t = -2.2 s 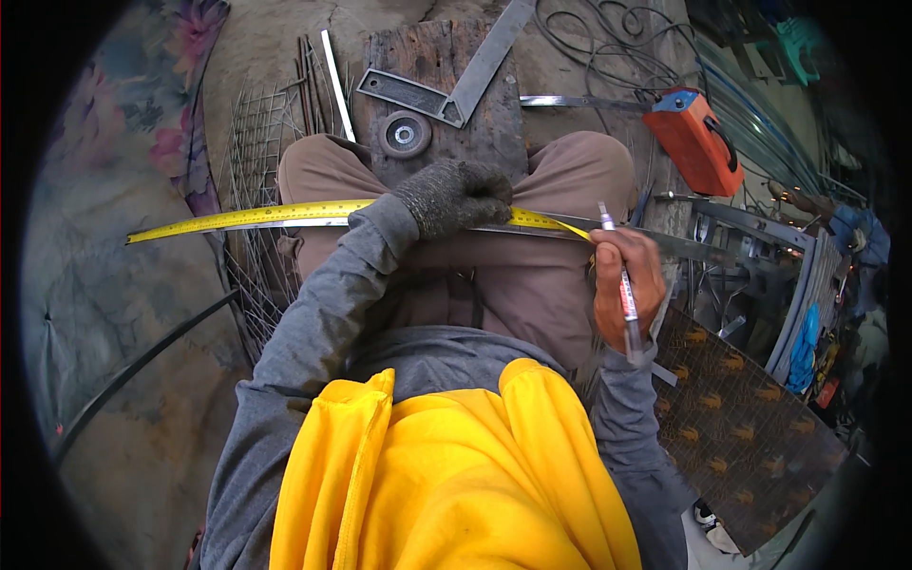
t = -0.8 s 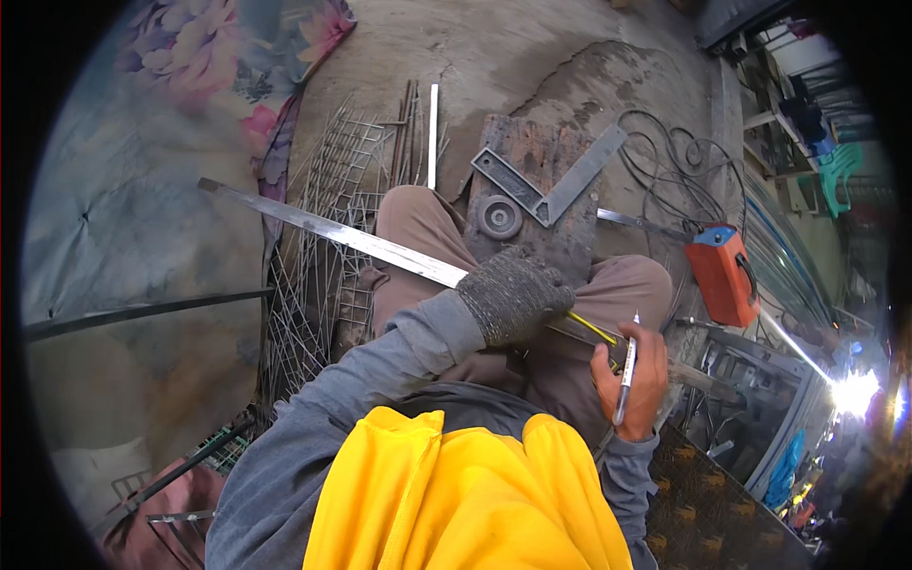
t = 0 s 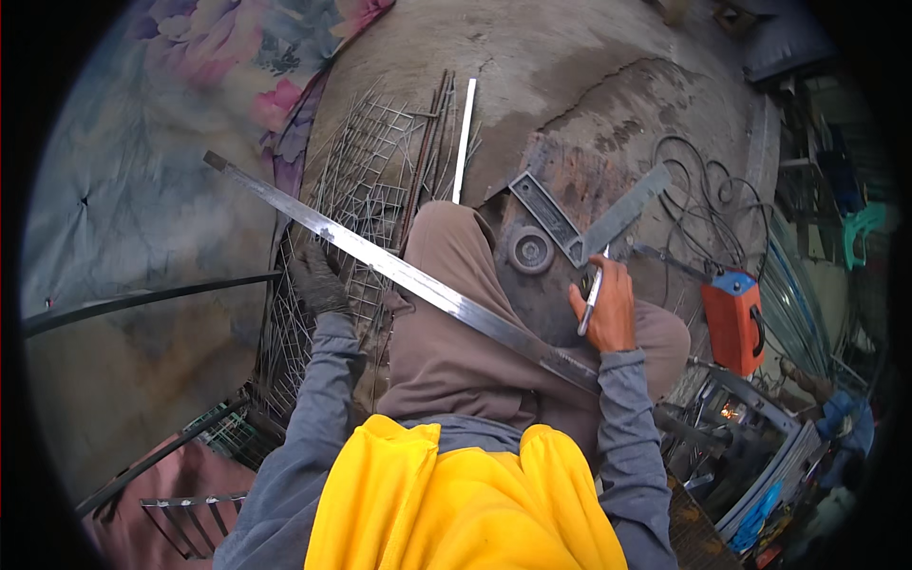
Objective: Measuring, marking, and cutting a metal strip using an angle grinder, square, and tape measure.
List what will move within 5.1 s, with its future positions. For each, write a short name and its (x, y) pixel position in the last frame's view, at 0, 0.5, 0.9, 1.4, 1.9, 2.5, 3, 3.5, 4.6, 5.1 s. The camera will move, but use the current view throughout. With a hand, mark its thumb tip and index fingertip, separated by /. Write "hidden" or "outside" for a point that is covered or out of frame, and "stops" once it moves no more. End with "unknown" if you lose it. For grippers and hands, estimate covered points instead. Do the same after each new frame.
short square metal tube: (465, 145) (465, 145) (454, 135) (433, 148) (276, 213) (197, 193) (611, 41) (808, 294) outside outside
yellow and black tape measure: (590, 289) (590, 293) (600, 310) (597, 300) (620, 268) (638, 291) (630, 318) (639, 373) (654, 354) (757, 189)
white marker pen: (593, 296) (625, 310) (627, 308) (618, 297) (632, 283) (657, 305) (659, 319) (648, 383) (705, 358) (841, 205)
left hand: (318, 246)/(318, 246) (438, 251)/(432, 254) (455, 244)/(438, 240) (419, 249)/(413, 249) (321, 297)/(322, 310) (230, 282)/(231, 293) (458, 269)/(450, 226) (630, 359)/(635, 318) (312, 91)/(367, 107) (405, 262)/(401, 247)
right hand: (576, 290)/(595, 259) (601, 300)/(612, 282) (579, 333)/(612, 297) (579, 317)/(605, 283) (598, 273)/(627, 249) (626, 282)/(646, 259) (662, 306)/(649, 270) (606, 370)/(662, 338) (692, 310)/(673, 297) (824, 114)/(784, 83)

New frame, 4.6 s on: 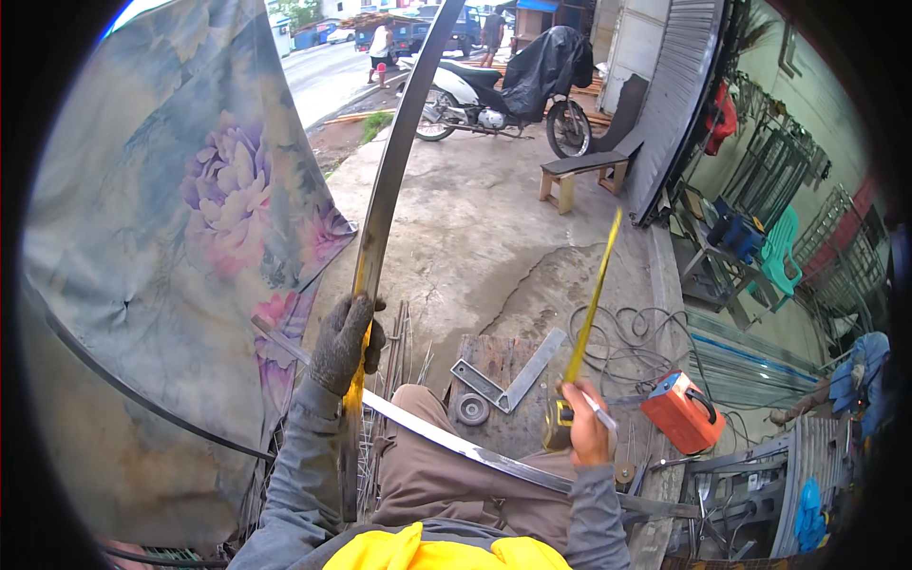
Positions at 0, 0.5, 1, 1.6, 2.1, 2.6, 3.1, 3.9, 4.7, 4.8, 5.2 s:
short square metal tube: (379, 221) (462, 213) (473, 217) (470, 222) (439, 211) (247, 238) hidden hidden (291, 259) (297, 299) (266, 418)
yellow and black tape measure: (560, 423) (531, 297) (523, 304) (517, 301) (488, 322) (435, 428) (542, 457) (522, 482) (591, 469) (602, 471) (593, 458)
white marker pen: (598, 410) (586, 270) (572, 278) (567, 276) (536, 295) (469, 398) (571, 440) (548, 466) (621, 442) (627, 443) (609, 426)
left hand: (367, 299)/(380, 311) (396, 389)/(393, 391) (408, 397)/(404, 398) (412, 399)/(398, 383) (399, 381)/(391, 372) (232, 192)/(262, 194) unknown
right hand: (569, 384)/(558, 386) (545, 245)/(529, 247) (532, 257)/(521, 260) (526, 255)/(514, 258) (495, 277)/(486, 281) (423, 381)/(420, 384) (533, 427)/(533, 427) (516, 455)/(520, 448) (588, 434)/(591, 431) (597, 436)/(602, 433) (578, 419)/(593, 407)

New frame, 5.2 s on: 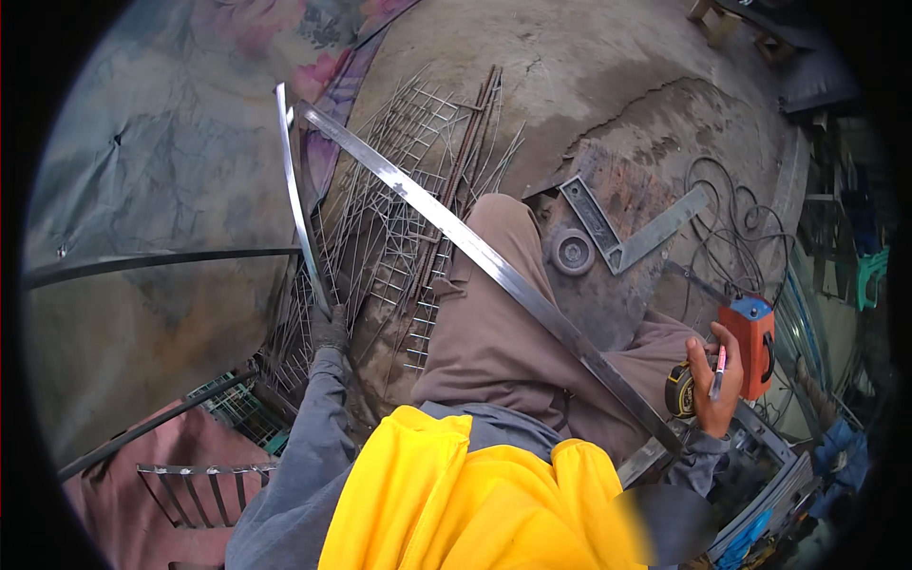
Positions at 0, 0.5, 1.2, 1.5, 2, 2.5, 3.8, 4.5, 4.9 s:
long square metal tube: (506, 278) (506, 278) (506, 278) (485, 326) (543, 352) (596, 358) (609, 368) (622, 378) (622, 373)
short square metal tube: (296, 207) (387, 204) (482, 162) stops
yellow and black tape measure: (681, 392) (654, 345) (600, 312) (597, 310) (614, 307) (633, 304) stops
white marker pen: (718, 372) (684, 327) (611, 300) (617, 290) (592, 245) (662, 293) (628, 460) (612, 445) (620, 448)
metal try square: (621, 251) (621, 251) (621, 251) (621, 251) (623, 242) (679, 287) (628, 406) (635, 390) (640, 390)
left hand: (344, 305)/(328, 303) (411, 319)/(400, 320) (437, 238)/(417, 203) (511, 337)/(548, 301) (560, 380)/(579, 346) (579, 361)/(600, 322) (568, 416)/(601, 395) (584, 405)/(632, 383) (587, 404)/(637, 381)
right hand: (696, 342)/(713, 330) (669, 301)/(679, 310) (590, 297)/(608, 284) (597, 286)/(616, 276) (592, 247)/(603, 223) (641, 300)/(660, 268) (617, 435)/(637, 444) (607, 432)/(621, 429) (614, 429)/(631, 429)

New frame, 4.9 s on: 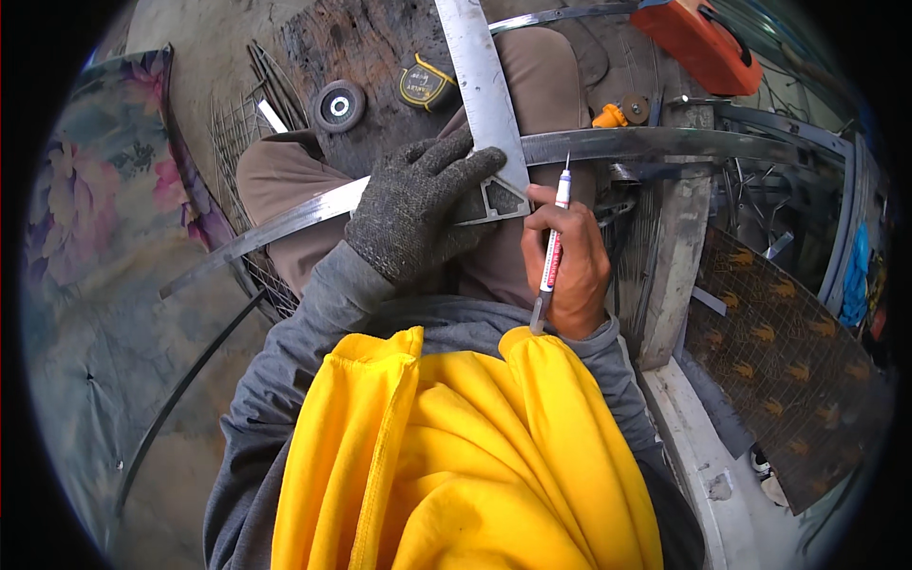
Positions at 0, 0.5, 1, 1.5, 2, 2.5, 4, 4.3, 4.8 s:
white marker pen: (554, 248) (561, 249) (564, 249) (569, 251) (594, 244) (585, 227) (639, 228) (657, 162) (661, 170)
metal try square: (499, 160) (506, 167) (507, 168) (506, 165) (504, 161) (502, 159) (500, 159) (487, 167) (482, 186)
left hand: (467, 225)/(494, 152) (472, 228)/(505, 163) (480, 227)/(510, 165) (481, 225)/(510, 161) (479, 223)/(509, 164) (479, 225)/(509, 163) (473, 225)/(496, 165) (457, 229)/(460, 170) (464, 243)/(468, 183)
right hand: (533, 229)/(538, 215) (534, 232)/(544, 219) (533, 232)/(546, 220) (536, 228)/(549, 211) (563, 207)/(561, 186) (550, 188)/(551, 165) (592, 192)/(602, 157) (622, 164)/(632, 122) (620, 179)/(644, 141)

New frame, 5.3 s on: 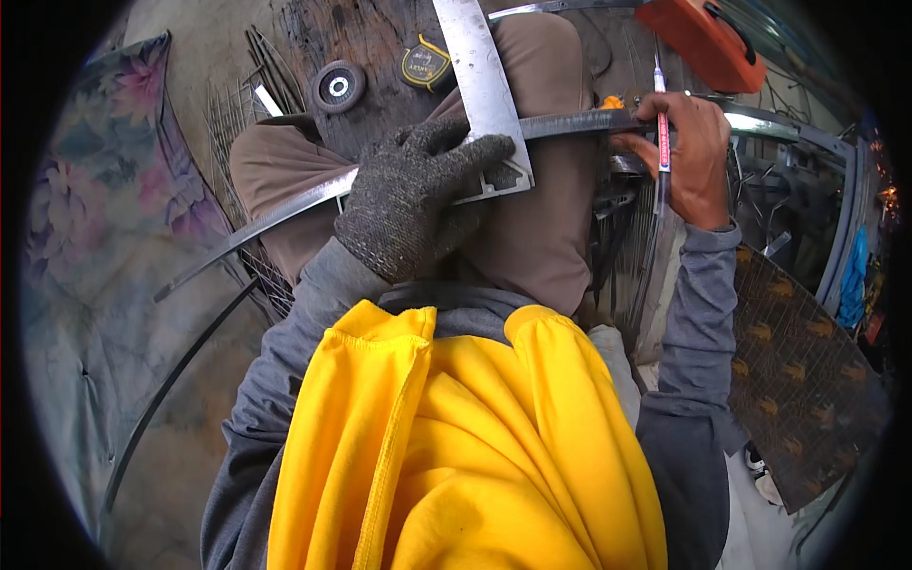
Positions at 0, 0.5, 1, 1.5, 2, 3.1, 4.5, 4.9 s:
white marker pen: (663, 138) (665, 143) (666, 148) (615, 198) (609, 197) (595, 204) (645, 195) (676, 133)
left hand: (470, 201)/(501, 143) (473, 201)/(503, 144) (475, 201)/(502, 146) (472, 207)/(502, 147) (473, 207)/(503, 151) (472, 210)/(503, 150) (480, 208)/(508, 154) (473, 215)/(505, 163)
right hand: (623, 139)/(645, 108) (625, 139)/(649, 108) (617, 144)/(635, 107) (574, 159)/(579, 147) (566, 160)/(576, 148) (558, 167)/(561, 148) (592, 162)/(588, 138) (654, 146)/(658, 111)

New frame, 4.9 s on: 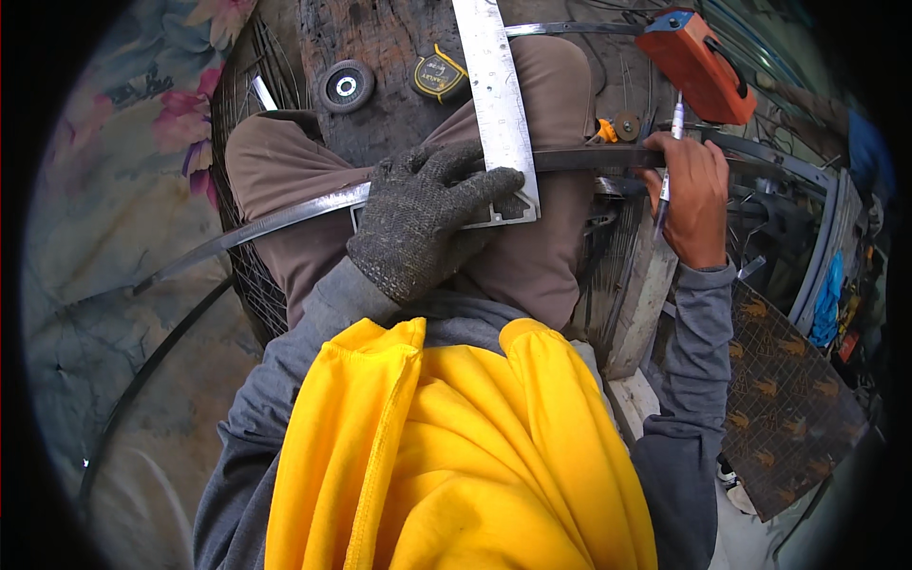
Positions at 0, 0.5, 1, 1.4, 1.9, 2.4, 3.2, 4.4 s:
white marker pen: (670, 164) (665, 162) (661, 160) (662, 162) (663, 165) (678, 173) (717, 171) (609, 204)
left hand: (474, 228)/(512, 181) (489, 225)/(515, 175) (483, 218)/(509, 168) (482, 222)/(511, 169) (490, 227)/(516, 171) (478, 231)/(506, 166) (470, 242)/(498, 169) (477, 221)/(508, 178)
right hand: (647, 174)/(656, 143) (645, 160)/(655, 138) (642, 154)/(653, 128) (644, 159)/(655, 130) (643, 159)/(658, 132) (657, 162)/(672, 137) (682, 161)/(703, 129) (568, 176)/(560, 161)

